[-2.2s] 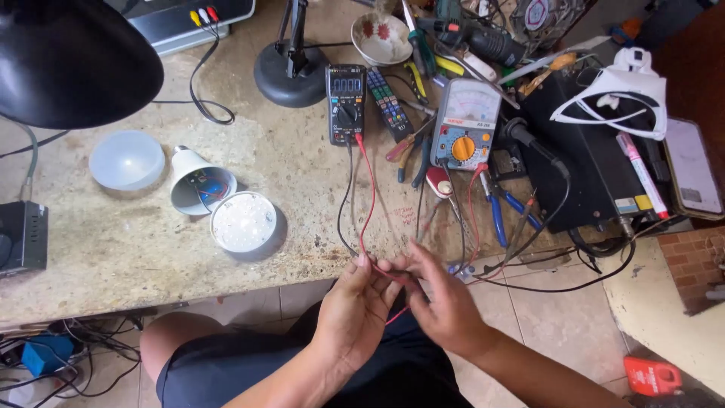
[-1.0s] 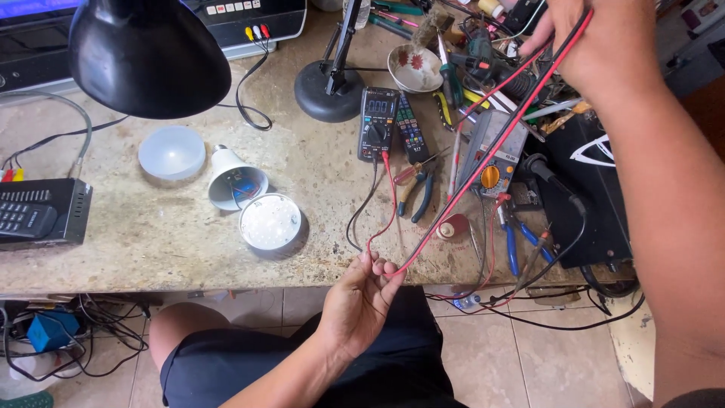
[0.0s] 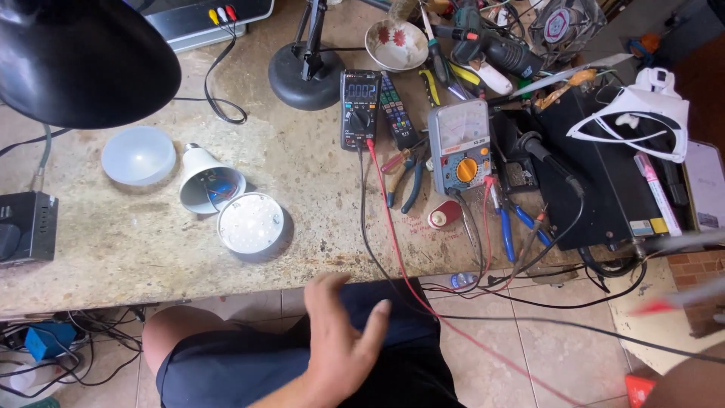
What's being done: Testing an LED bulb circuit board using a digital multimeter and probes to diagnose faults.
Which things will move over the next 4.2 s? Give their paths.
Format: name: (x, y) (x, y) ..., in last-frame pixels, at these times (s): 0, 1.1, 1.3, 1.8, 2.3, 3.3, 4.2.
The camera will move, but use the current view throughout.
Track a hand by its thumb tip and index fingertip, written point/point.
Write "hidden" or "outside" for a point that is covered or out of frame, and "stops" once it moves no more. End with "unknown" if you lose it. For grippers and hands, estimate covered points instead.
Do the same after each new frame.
grey analog multimeter with orange dial: (461, 147) (588, 206) (590, 242) (617, 261) (615, 268) (528, 247) (479, 167)
light grey test probe with bright red tip and red lead: (691, 298) (616, 262) (617, 301) (643, 325) (641, 328) (544, 288) (493, 183)
slim black remote with green and purple buttons: (395, 111) (398, 103) (382, 80) (369, 68) stops
small red bottle with white cap: (444, 214) (450, 155) (449, 128) (454, 129) (454, 129) (454, 129) (439, 120)
thin white pen-like tool: (494, 179) (494, 179) (494, 179) (494, 179) (497, 183) hidden (435, 101)
left hand: (386, 304)/(355, 278) (451, 170)/(446, 135) (447, 142)/(444, 119) (461, 229)/(462, 216) (485, 186)/(482, 184) (453, 113)/(469, 84) (454, 120)/(434, 136)
right hand: (627, 213)/(628, 174) (553, 213)/(620, 150) (558, 252)/(625, 191) (575, 278)/(645, 217) (575, 284)/(645, 223) (494, 254)/(546, 202) (474, 136)/(519, 118)

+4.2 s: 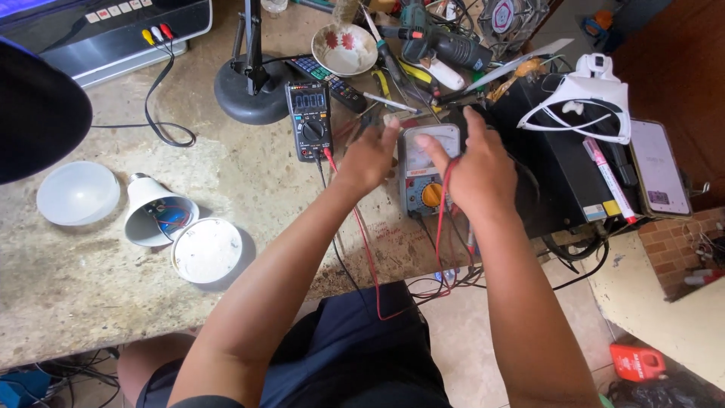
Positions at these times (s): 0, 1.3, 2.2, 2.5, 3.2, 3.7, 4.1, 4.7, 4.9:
light grey test probe with bright red tip and red lead: (449, 181) (322, 320) (307, 280) (298, 284) (300, 280) (293, 283) (396, 126) (329, 124) (328, 121)
light grey test probe with black tip and black lead: hidden (313, 323) (201, 320) (203, 320) (198, 317) (191, 320) (61, 358) (101, 318) (101, 319)
left hand: (403, 122)/(391, 138) (291, 295)/(302, 277) (229, 286)/(221, 282) (231, 287)/(222, 284) (229, 290)/(220, 285) (220, 292)/(215, 289) (90, 317)/(74, 315) (123, 279)/(114, 278) (124, 279)/(115, 278)
right hand: (423, 137)/(467, 114) (306, 312)/(282, 288) (282, 282)/(278, 273) (277, 287)/(274, 282) (280, 282)/(274, 275) (276, 287)/(270, 282) (374, 120)/(371, 106) (310, 123)/(313, 120) (316, 127)/(313, 127)

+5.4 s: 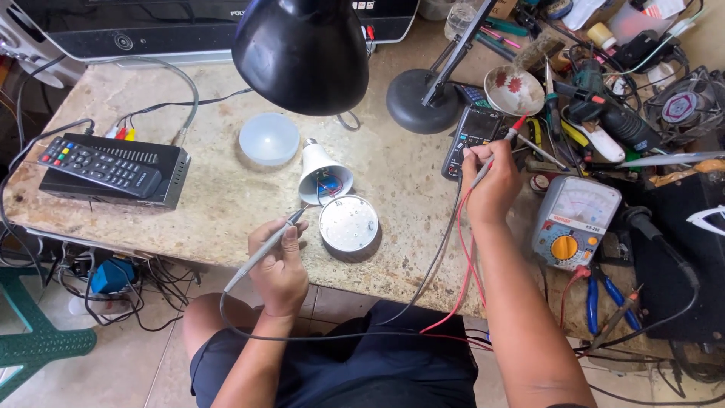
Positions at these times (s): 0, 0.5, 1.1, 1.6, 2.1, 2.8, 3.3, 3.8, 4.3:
light grey test probe with bright red tip and red lead: (492, 159) (517, 160) (454, 178) (419, 198) (417, 201) (417, 200) (418, 200) (419, 200) (339, 294)
light grey test probe with black tip and black lead: (263, 250) (265, 250) (272, 241) (270, 234) (270, 232) (269, 233) (270, 233) (270, 232) (316, 290)
left hand: (291, 229)/(284, 223) (295, 228)/(288, 222) (298, 224)/(295, 222) (299, 218)/(298, 219) (301, 224)/(302, 227) (300, 224)/(301, 227) (299, 224)/(301, 228) (299, 226)/(301, 228) (336, 264)/(331, 239)
right hand: (468, 152)/(479, 157) (505, 150)/(505, 141) (414, 172)/(416, 163) (379, 200)/(379, 191) (380, 204)/(378, 201) (380, 202)/(377, 199) (380, 202)/(376, 199) (380, 203)/(378, 202) (362, 264)/(353, 248)

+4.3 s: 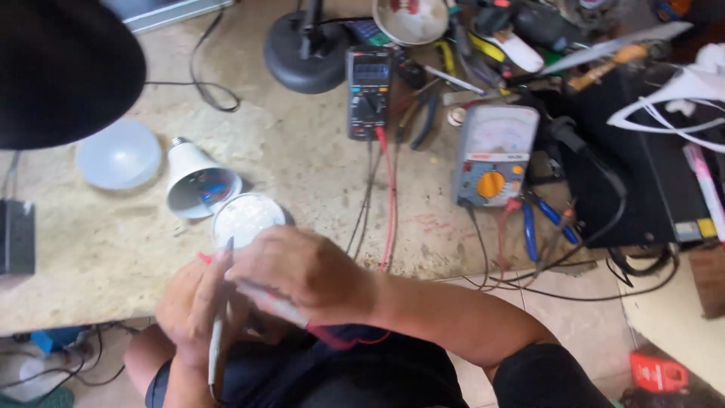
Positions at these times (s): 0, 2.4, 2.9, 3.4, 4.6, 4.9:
light grey test probe with bright red tip and red lead: (266, 300) (130, 211) stops
light grey test probe with black tip and black lead: (220, 317) (95, 255) stops
worn grey test probe with orange-red tip and red lead: hidden hidden (442, 289) (416, 227) (351, 195) (355, 210)
worn dark grey test probe with black lead: hidden hidden (350, 347) (168, 398) (158, 257) (161, 256)
left hand: (238, 280)/(224, 254) (398, 293)/(407, 305) (374, 353)/(349, 290) (176, 363)/(211, 309) (180, 234)/(176, 224) (189, 243)/(193, 235)

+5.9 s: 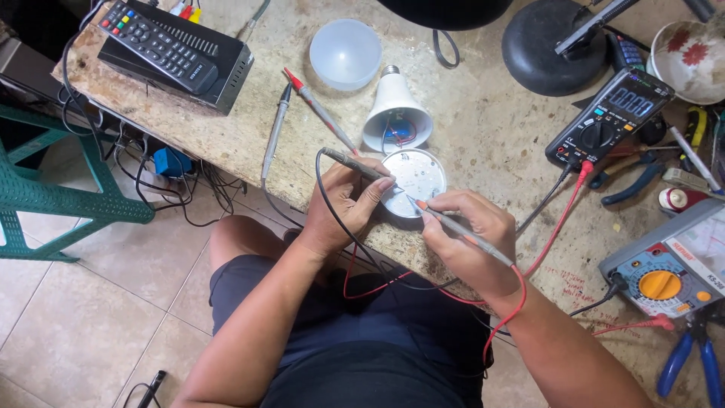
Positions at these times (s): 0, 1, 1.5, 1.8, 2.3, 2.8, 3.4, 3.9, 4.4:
worn grey test probe with orange-red tip and red lead: (464, 232) (469, 224) (478, 184) (477, 153) (472, 156) (472, 157) (469, 155) (466, 146) (457, 147)
worn dark grey test probe with black lead: (358, 167) (357, 164) (363, 226) (371, 240) (374, 237) (374, 237) (373, 236) (372, 236) (365, 235)
left hand: (391, 178)/(388, 173) (392, 176)/(387, 175) (400, 212)/(395, 203) (396, 219)/(397, 212) (398, 215)/(399, 210) (397, 215)/(400, 209) (395, 214)/(398, 210) (397, 217)/(399, 209) (403, 218)/(396, 207)
right hand: (420, 211)/(428, 207) (428, 207)/(431, 202) (433, 190)/(432, 176) (435, 166)/(426, 174) (425, 169)/(422, 178) (425, 170)/(423, 177) (423, 170)/(421, 177) (425, 168)/(421, 175) (429, 171)/(421, 169)

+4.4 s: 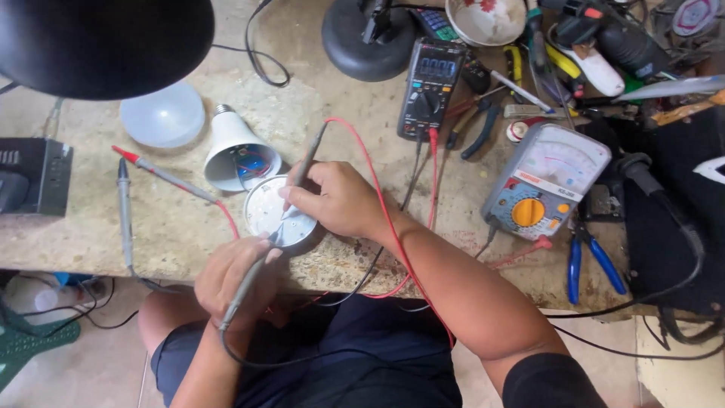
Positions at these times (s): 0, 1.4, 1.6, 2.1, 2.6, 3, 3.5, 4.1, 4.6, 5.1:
worn grey test probe with orange-red tip and red lead: (306, 162) (324, 181) (326, 187) (324, 190) (322, 193) (319, 191) (316, 186) (316, 186) (316, 186) (314, 206)
worn dark grey test probe with black lead: (247, 283) (197, 252) (195, 241) (198, 239) (201, 239) (204, 236) (203, 236) (203, 235) (209, 234) (211, 260)
left hand: (282, 249)/(270, 242) (228, 234)/(229, 233) (228, 227)/(228, 225) (231, 225)/(229, 224) (232, 225)/(231, 224) (235, 222)/(233, 223) (234, 224)/(233, 224) (235, 223)/(233, 223) (239, 223)/(234, 225) (242, 236)/(239, 233)
right hand: (287, 195)/(283, 195) (277, 202)/(276, 193) (279, 207)/(278, 197) (285, 207)/(283, 202) (283, 208)/(280, 202) (281, 208)/(278, 204) (275, 208)/(274, 203) stops

